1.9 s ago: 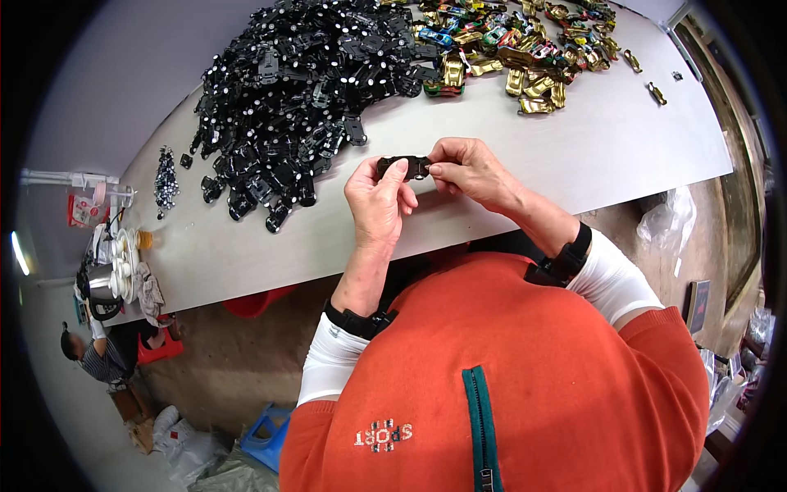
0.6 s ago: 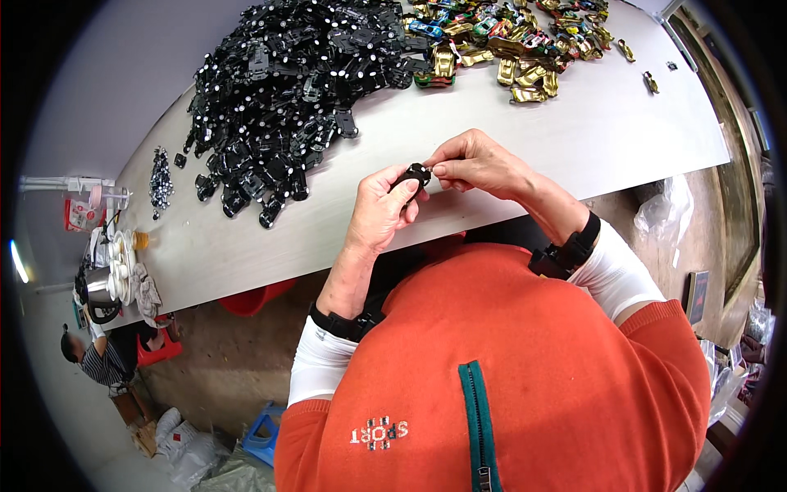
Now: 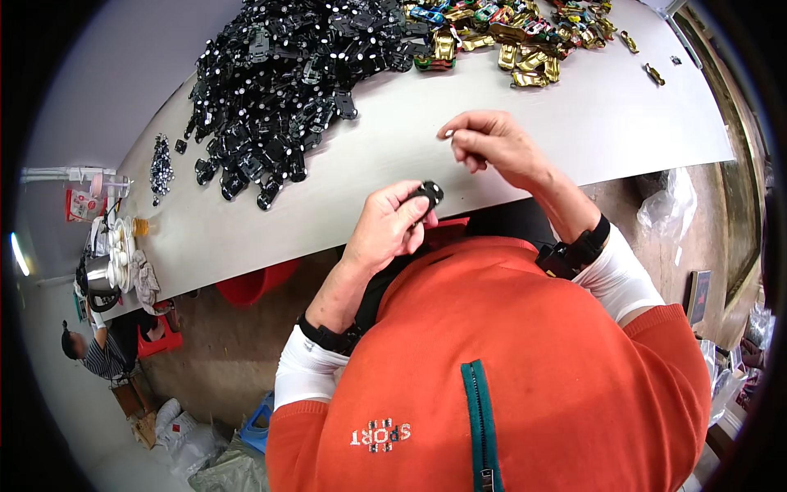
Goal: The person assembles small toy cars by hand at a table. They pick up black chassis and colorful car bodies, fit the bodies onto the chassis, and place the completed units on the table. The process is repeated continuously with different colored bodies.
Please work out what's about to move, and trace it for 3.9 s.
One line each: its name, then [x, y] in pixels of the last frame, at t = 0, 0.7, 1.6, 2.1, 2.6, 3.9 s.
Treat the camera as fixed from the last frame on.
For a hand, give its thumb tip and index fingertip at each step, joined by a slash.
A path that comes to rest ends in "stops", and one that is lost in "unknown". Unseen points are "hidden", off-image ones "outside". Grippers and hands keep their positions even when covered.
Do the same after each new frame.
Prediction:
small screwdriver: [454, 135] hidden hidden hidden [476, 83] hidden
left hand: [425, 199]/[436, 196] [416, 230]/[418, 227] [315, 78]/[329, 78] [303, 28]/[312, 27] [280, 71]/[285, 70] [306, 13]/[312, 14]
right hand: [457, 134]/[446, 139] [718, 360]/[707, 403] [509, 248]/[457, 253] [353, 185]/[343, 175] [452, 59]/[445, 68] [329, 177]/[333, 162]

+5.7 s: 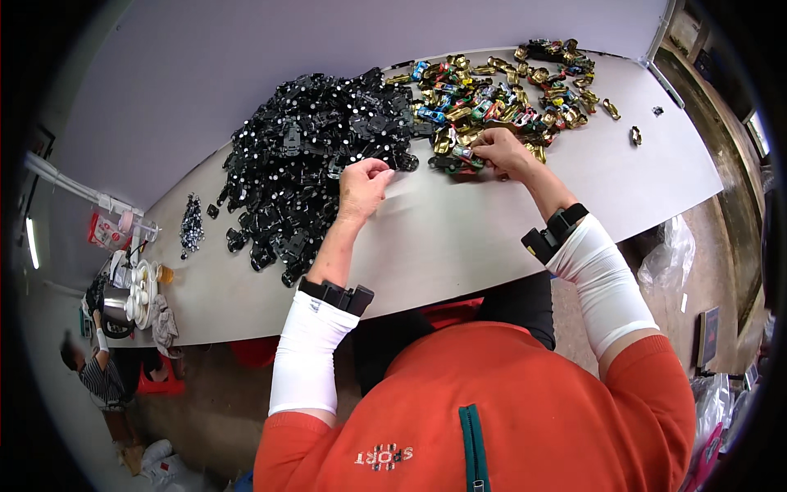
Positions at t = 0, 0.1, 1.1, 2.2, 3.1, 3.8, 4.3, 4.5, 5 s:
black toy car chassis: [366, 202] [366, 202] [386, 188] [400, 192] [399, 191] [405, 205] [394, 212] [391, 214] [416, 226]
green and red toy car body: [460, 162] [468, 159] [461, 177] [440, 175] hidden [477, 147] [490, 170] [459, 202] [460, 203]
left hand: [391, 173]/[390, 172] [369, 180]/[368, 178] [380, 192]/[378, 178] [392, 191]/[391, 186] [395, 178]/[396, 177] [397, 199]/[408, 194] [386, 208]/[400, 196] [382, 210]/[395, 199] [398, 206]/[406, 217]
right hand: [473, 151]/[474, 152] [478, 149]/[480, 145] [457, 162]/[457, 162] [436, 150]/[428, 138] [433, 171]/[446, 162] [470, 140]/[476, 138] [495, 181]/[501, 175] [464, 204]/[469, 201] [439, 192]/[443, 191]

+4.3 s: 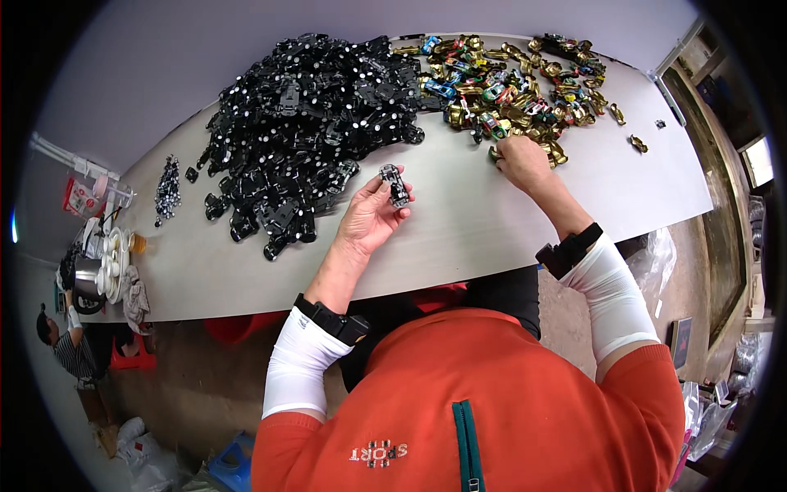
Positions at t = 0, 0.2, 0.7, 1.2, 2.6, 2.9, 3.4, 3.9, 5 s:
small screwdriver: hidden hidden hidden hidden [441, 186] [444, 188] [443, 168] hidden [426, 158]
black toy car chassis: [395, 186] [390, 188] [416, 203] [402, 213] [397, 195] [402, 192] [402, 163] hidden [401, 157]
green and red toy car body: [496, 154] [463, 182] [464, 184] hidden [421, 187] [422, 187] [413, 162] [414, 167] [413, 155]
left hand: [385, 181]/[400, 170] [381, 183]/[394, 173] [398, 181]/[406, 193] [384, 190]/[391, 196] [388, 192]/[393, 177] [397, 190]/[401, 173] [409, 173]/[411, 148] [418, 176]/[419, 151] [393, 147]/[396, 146]
right hand: [499, 165]/[505, 160] [467, 186]/[471, 183] [445, 170]/[447, 169] [412, 198]/[417, 205] [422, 200]/[427, 191] [422, 198]/[428, 188] [421, 181]/[419, 151] [420, 180]/[424, 168] [425, 155]/[421, 157]

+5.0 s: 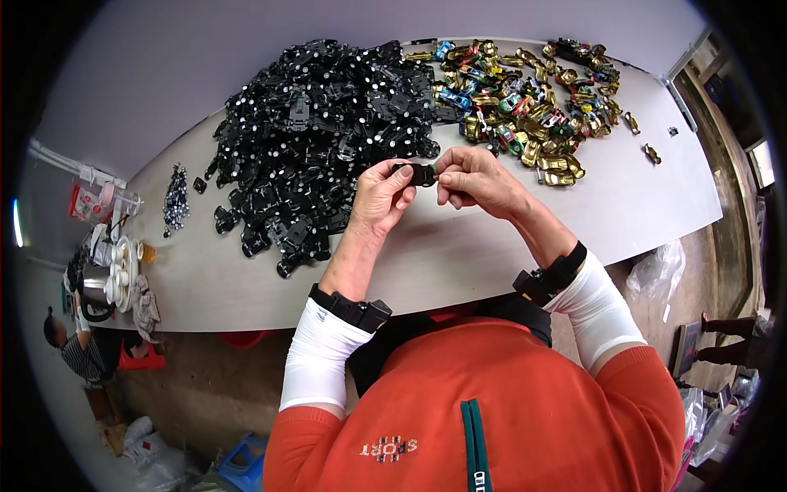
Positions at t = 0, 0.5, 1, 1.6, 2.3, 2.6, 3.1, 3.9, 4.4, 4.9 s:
black toy car chassis: [417, 175] [424, 173] [427, 174] [419, 190] [435, 212] [435, 200] [434, 211] hidden hidden hidden
black toy car chassis: [425, 148] [425, 148] [425, 148] [425, 148] [425, 148] [425, 148] [425, 148] [425, 148] [434, 156] [431, 186]
left hand: [408, 165]/[411, 163] [422, 163]/[417, 166] [424, 164]/[417, 166] [421, 187]/[429, 181] [434, 210]/[443, 204] [434, 198]/[442, 200] [437, 211]/[443, 209] [432, 332]/[435, 316] [418, 178]/[412, 160] [427, 185]/[428, 173]
right hand: [442, 175]/[438, 176] [449, 176]/[445, 177] [453, 175]/[450, 179] [458, 189]/[454, 197] [455, 207]/[453, 209] [457, 190]/[451, 196] [454, 195]/[449, 204] [482, 174]/[480, 170] [449, 168]/[458, 155] [442, 203]/[451, 190]

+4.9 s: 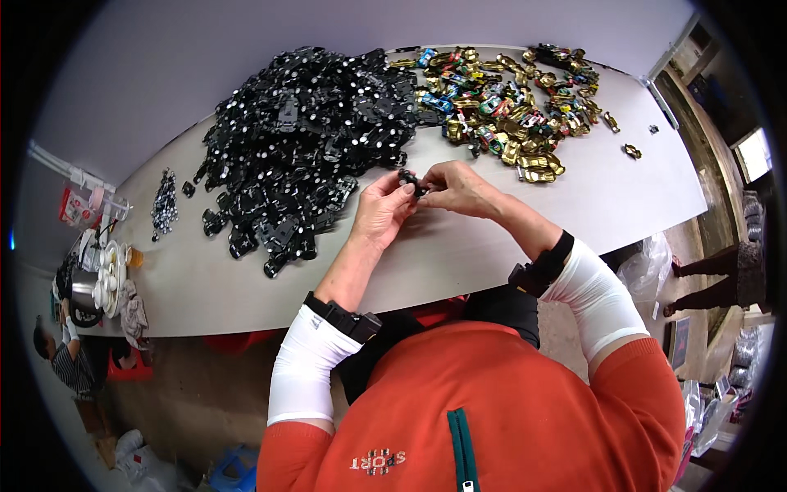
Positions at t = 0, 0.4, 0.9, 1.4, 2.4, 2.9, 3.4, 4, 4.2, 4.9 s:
small screwdriver: hidden hidden hidden hidden [439, 167] [435, 180] [430, 192] [434, 190] [433, 192] [431, 199]
black toy car chassis: [412, 184] [406, 188] [409, 189] [398, 185] [390, 183] [397, 177] hidden hidden hidden [402, 189]
green and red toy car body: [487, 137] [487, 137] [488, 131] [456, 179] [420, 175] [409, 179] [402, 192] [403, 191] [408, 193] [414, 186]
left hand: [408, 184]/[410, 173] [403, 185]/[406, 177] [405, 192]/[412, 174] [392, 184]/[399, 171] [389, 187]/[389, 163] [406, 191]/[403, 167] [409, 205]/[409, 180] [406, 191]/[408, 170] [411, 193]/[412, 172] [382, 179]/[386, 181]
right hand: [423, 203]/[432, 190] [492, 139]/[499, 135] [495, 142]/[505, 135] [468, 182]/[468, 169] [422, 181]/[422, 163] [416, 191]/[424, 172] [411, 204]/[414, 186] [413, 200]/[409, 174] [417, 201]/[414, 183] [419, 192]/[417, 188]

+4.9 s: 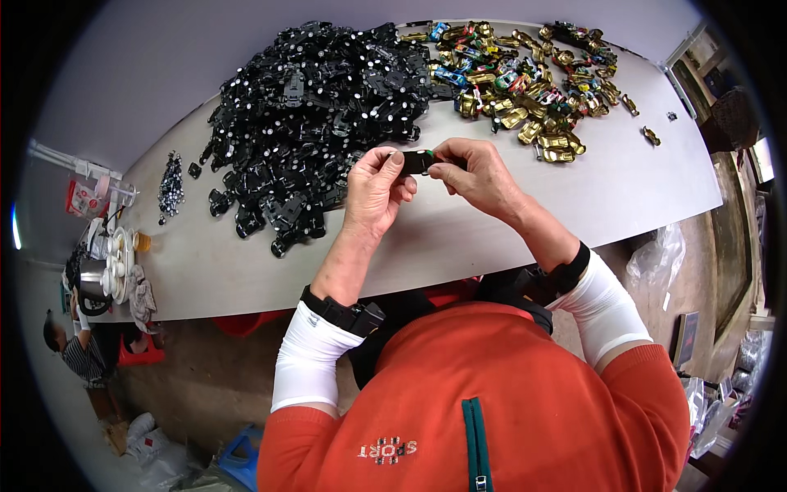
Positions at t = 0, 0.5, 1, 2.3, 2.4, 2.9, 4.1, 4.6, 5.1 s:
small screwdriver: [448, 173] [446, 178] [445, 174] [453, 183] [452, 182] [452, 180] [437, 151] hidden hidden
black toy car chassis: [417, 162] [417, 176] [414, 169] [433, 184] [432, 184] [435, 183] [421, 208] stops
green and red toy car body: [430, 159] [430, 171] [428, 166] [440, 178] [439, 179] [440, 178] [421, 205] stops
black toy car chassis: [406, 133] [406, 133] [406, 133] [406, 133] [406, 133] [406, 133] hidden [422, 165] [367, 146]
gold toy car body: [466, 106] [466, 106] [466, 106] [466, 106] [466, 106] [466, 106] [466, 106] [466, 106] [424, 160]
left hand: [396, 152]/[400, 154] [407, 168]/[411, 167] [411, 161]/[405, 167] [434, 185]/[442, 180] [434, 185]/[442, 180] [434, 183]/[441, 184] [427, 145]/[428, 137] [403, 145]/[425, 151] [345, 141]/[360, 135]
right hand: [435, 167]/[433, 162] [443, 180]/[435, 178] [440, 178]/[435, 176] [448, 187]/[450, 186] [448, 186]/[450, 185] [448, 183]/[447, 186] [443, 166]/[452, 160] [436, 156]/[441, 159] [438, 152]/[427, 149]

